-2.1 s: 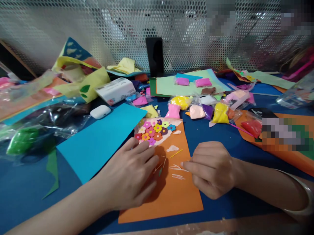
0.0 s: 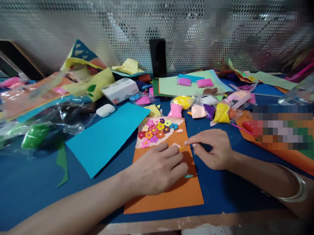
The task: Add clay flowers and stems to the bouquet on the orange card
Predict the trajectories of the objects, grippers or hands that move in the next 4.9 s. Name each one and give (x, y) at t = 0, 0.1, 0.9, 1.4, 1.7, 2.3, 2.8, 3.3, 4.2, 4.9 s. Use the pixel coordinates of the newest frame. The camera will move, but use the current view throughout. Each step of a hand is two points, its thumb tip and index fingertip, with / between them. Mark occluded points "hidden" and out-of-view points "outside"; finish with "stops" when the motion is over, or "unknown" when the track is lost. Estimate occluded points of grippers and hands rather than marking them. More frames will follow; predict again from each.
thin yellow clay strip: (182, 148) (181, 148) (177, 148) stops
left hand: (186, 167)/(175, 172) (180, 159)/(174, 163) (158, 158)/(158, 158) (152, 164)/(157, 163) (157, 159)/(159, 161) (160, 160)/(161, 159) (162, 155)/(159, 160) (159, 158)/(160, 163) (167, 163)/(164, 170) (174, 167)/(173, 171)
right hand: (195, 142)/(185, 147) (195, 144)/(186, 150) (192, 147)/(185, 152) (192, 156)/(184, 161) (191, 143)/(185, 146) (192, 146)/(187, 152) (191, 143)/(187, 147) stops

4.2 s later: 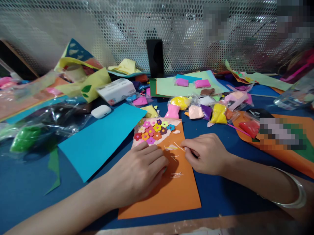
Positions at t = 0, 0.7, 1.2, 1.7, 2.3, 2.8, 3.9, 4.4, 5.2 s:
left hand: (164, 165)/(161, 172) (171, 169)/(170, 173) (163, 161)/(162, 163) (174, 168)/(173, 168) (168, 171)/(171, 175) (158, 158)/(169, 157) (156, 153)/(161, 151) (157, 158)/(159, 159) (161, 157)/(162, 154)

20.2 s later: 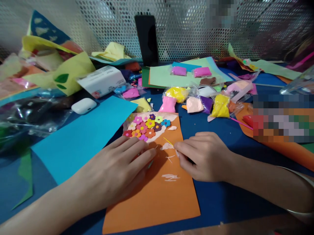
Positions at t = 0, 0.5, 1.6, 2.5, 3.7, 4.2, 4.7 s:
left hand: (153, 162)/(157, 156) (155, 164)/(162, 161) (159, 178)/(167, 161) (158, 176)/(165, 160) (157, 175)/(165, 158) stops
right hand: (180, 150)/(182, 155) (180, 152)/(184, 158) (184, 152)/(187, 159) (175, 154)/(171, 141) stops

